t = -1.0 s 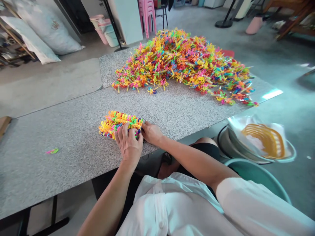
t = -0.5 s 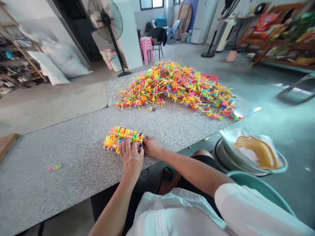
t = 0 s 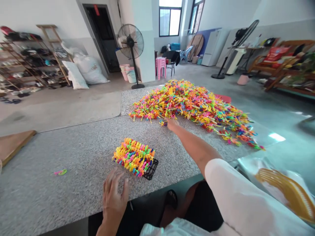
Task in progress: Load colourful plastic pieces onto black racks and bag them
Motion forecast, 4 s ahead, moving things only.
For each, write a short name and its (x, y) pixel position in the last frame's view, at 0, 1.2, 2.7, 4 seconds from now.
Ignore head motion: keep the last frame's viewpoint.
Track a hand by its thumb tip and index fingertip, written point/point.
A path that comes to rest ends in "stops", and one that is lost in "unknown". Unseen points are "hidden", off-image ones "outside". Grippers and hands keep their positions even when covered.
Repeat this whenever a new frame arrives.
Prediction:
yellow and blue plastic piece: (163, 123) (149, 175) hidden hidden
left hand: (125, 180)/(124, 172) (121, 162)/(120, 152) (122, 160)/(119, 153) (123, 160)/(119, 154)
right hand: (169, 124)/(166, 119) (152, 175)/(151, 176) unknown

